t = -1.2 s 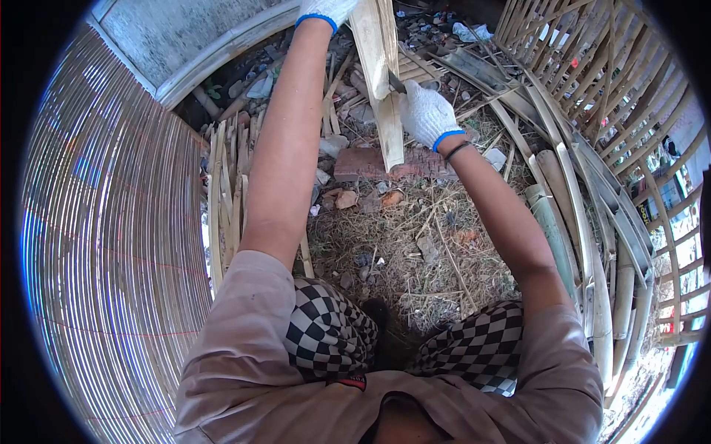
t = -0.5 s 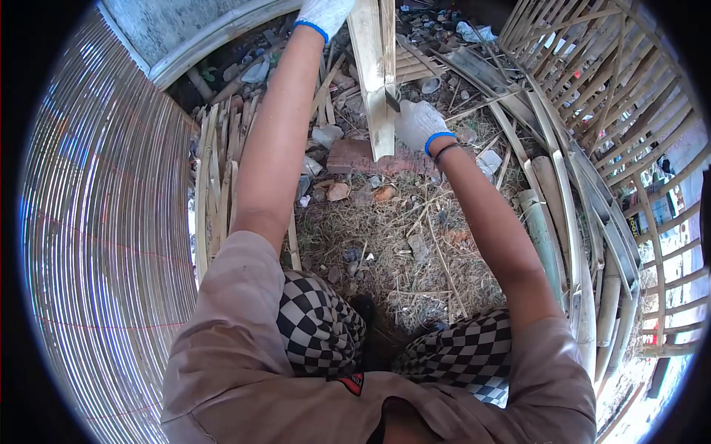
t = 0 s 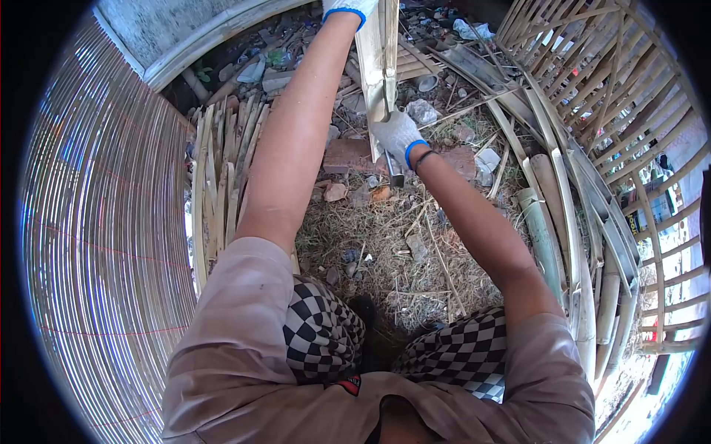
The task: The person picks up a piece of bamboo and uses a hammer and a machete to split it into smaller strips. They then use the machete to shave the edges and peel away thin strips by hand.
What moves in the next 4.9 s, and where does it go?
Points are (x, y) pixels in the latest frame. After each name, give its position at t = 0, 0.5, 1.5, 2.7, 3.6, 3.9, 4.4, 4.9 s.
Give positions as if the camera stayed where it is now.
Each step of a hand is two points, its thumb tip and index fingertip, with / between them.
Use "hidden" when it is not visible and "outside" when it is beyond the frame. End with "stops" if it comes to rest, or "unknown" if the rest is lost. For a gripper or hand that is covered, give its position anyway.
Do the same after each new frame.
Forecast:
wide split bamboo plank: (371, 61) (371, 62) (358, 64) (321, 62) (316, 65) (303, 70) (318, 61) (327, 61)
dark-bladed machete: (388, 124) (399, 110) (414, 182) (389, 187) stops
long thin bamboo strip: (391, 47) (392, 48) (503, 226) (442, 118) (535, 69) (488, 139) (415, 141) (342, 180)
right hand: (375, 124)/(385, 126) (394, 113)/(405, 124) (403, 183)/(408, 183) (454, 139)/(460, 138) unknown

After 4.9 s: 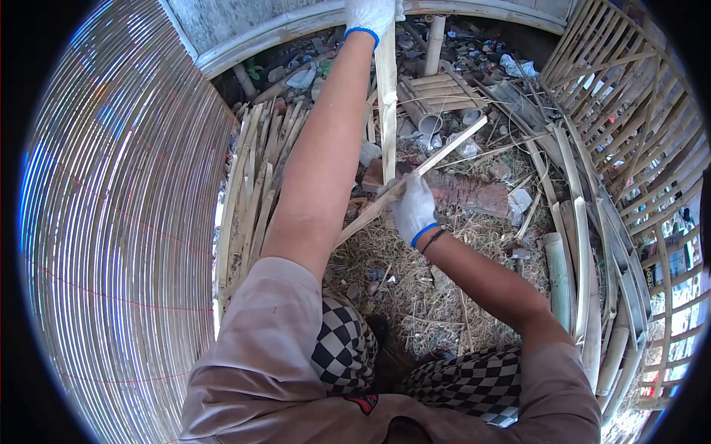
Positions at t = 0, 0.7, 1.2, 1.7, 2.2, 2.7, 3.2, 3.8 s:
wide split bamboo plank: (387, 83) (373, 80) (376, 75) (405, 49) (420, 23) outside outside outside
dark-bladed machete: (430, 216) (430, 216) (430, 216) (431, 212) (481, 188) hidden hidden hidden
long thin bamboo strip: (383, 202) (346, 250) hidden hidden hidden hidden hidden hidden
right hand: (415, 170)/(405, 179) (331, 268)/(325, 270) (290, 181)/(281, 185) (437, 257)/(448, 244) (471, 217)/(475, 223) unknown

